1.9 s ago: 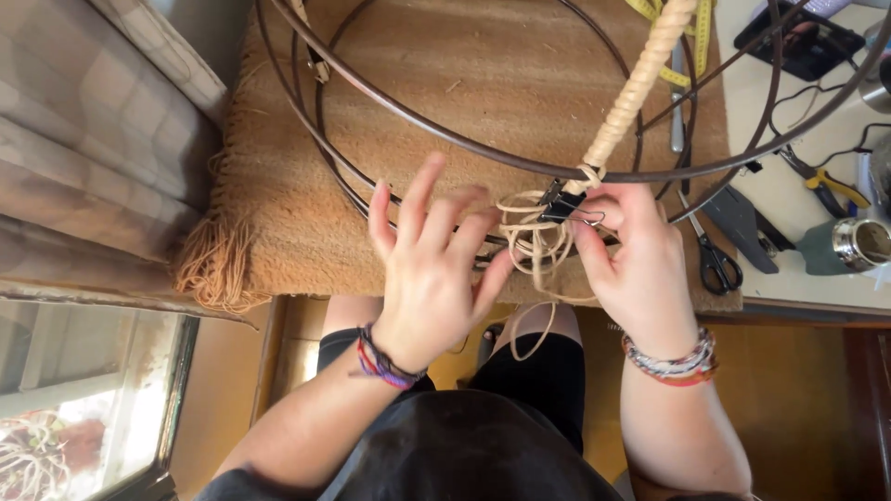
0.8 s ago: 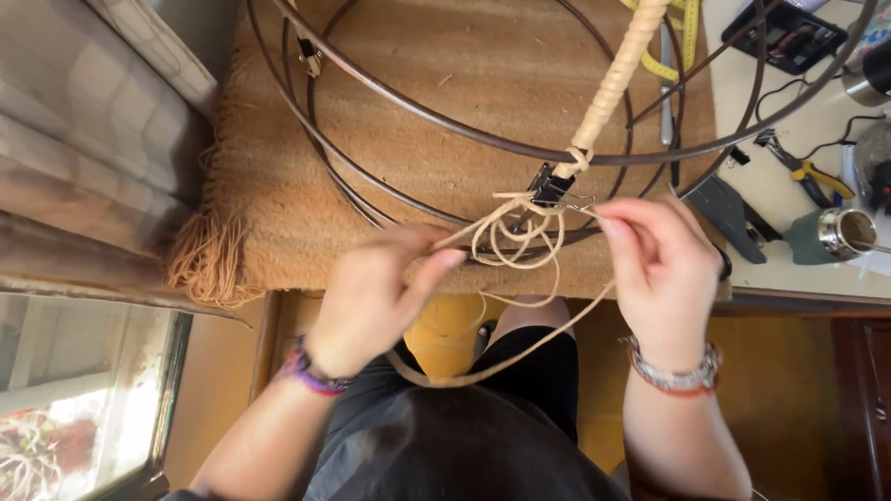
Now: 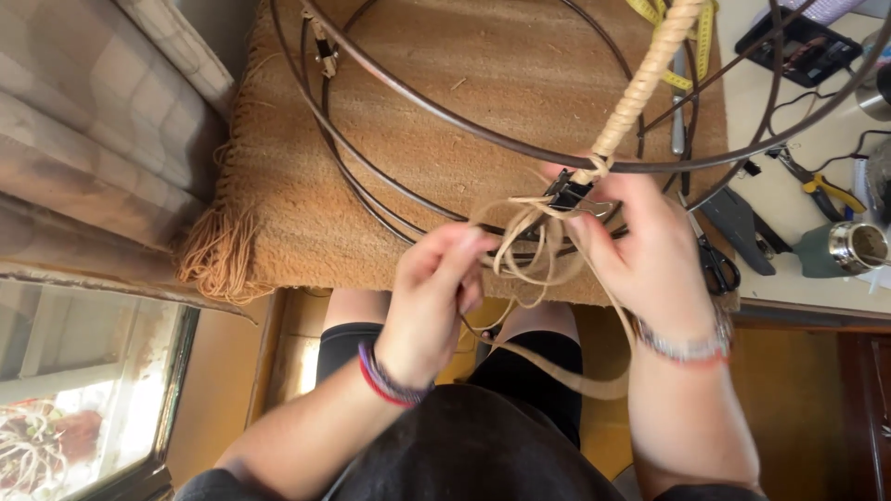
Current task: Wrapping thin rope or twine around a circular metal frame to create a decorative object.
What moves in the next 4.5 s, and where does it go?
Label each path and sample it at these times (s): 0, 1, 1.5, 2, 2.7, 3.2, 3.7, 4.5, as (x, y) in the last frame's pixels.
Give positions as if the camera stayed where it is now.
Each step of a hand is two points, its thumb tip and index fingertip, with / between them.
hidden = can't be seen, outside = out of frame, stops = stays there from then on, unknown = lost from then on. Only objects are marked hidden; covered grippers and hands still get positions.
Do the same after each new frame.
long beige twine strand: (529, 244) (535, 261) (547, 255) (550, 253) (543, 250) (536, 252) (538, 263) (576, 248)
left hand: (478, 246)/(489, 264) (519, 403)/(524, 415) (491, 376)/(523, 391) (495, 323)/(511, 334) (473, 362)/(481, 363) (477, 362)/(488, 371) (434, 336)/(451, 349) (588, 437)/(625, 332)
right hand: (575, 215)/(575, 178) (531, 335)/(495, 309) (531, 336)/(491, 325) (504, 369)/(495, 367) (511, 335)/(480, 308) (517, 340)/(486, 297) (532, 338)/(521, 330) (538, 353)/(517, 311)

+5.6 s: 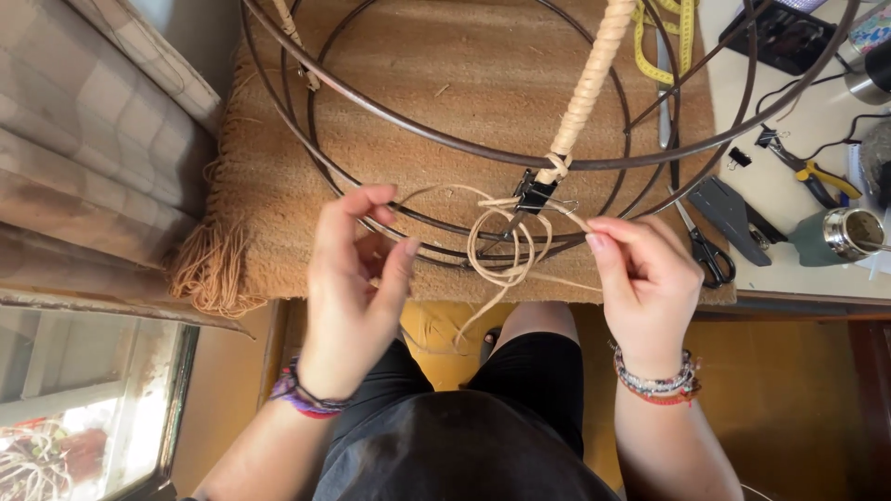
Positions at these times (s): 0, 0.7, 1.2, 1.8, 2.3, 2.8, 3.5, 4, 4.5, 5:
long beige twine strand: (510, 245) (482, 243) (513, 256) (510, 271) (510, 259) (541, 258) (518, 269) (525, 247) (528, 242) (534, 248)
left hand: (409, 242)/(388, 193) (439, 250)/(451, 256) (484, 354)/(531, 324) (503, 368)/(514, 359) (407, 274)/(462, 289) (433, 293)/(475, 279) (497, 382)/(511, 397) (497, 357)/(517, 364) (478, 324)/(496, 317) (476, 328)/(494, 317)
right hand: (596, 230)/(590, 223) (550, 219)/(547, 213) (476, 353)/(474, 355) (518, 337)/(539, 288) (494, 375)/(489, 362) (492, 365)/(494, 371) (524, 304)/(473, 281) (519, 321)/(478, 307) (498, 318)/(488, 344) (489, 355)/(492, 365)

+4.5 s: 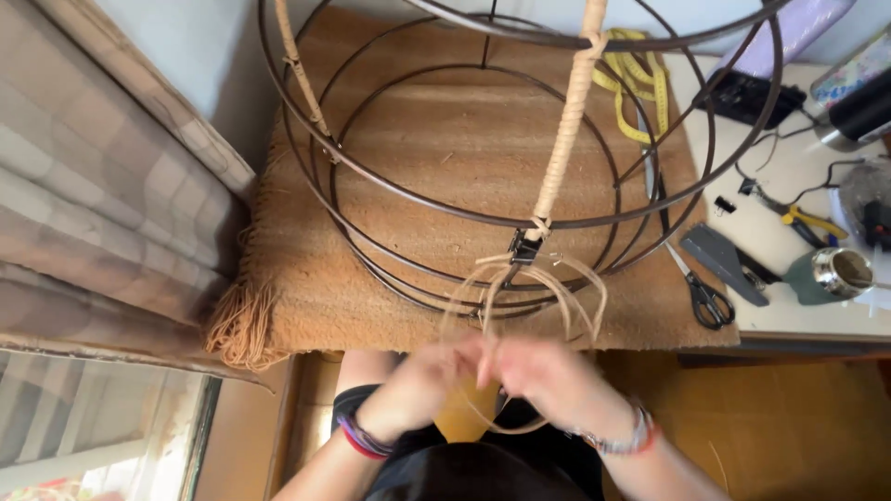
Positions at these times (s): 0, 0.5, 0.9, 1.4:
long beige twine strand: (526, 292) (532, 297) (529, 308) (537, 307)
left hand: (485, 368)/(501, 362) (484, 373)/(500, 362) (496, 391)/(524, 385) (467, 364)/(505, 348)
right hand: (503, 362)/(495, 387) (497, 399)/(500, 408) (505, 385)/(493, 397) (497, 420)/(488, 428)

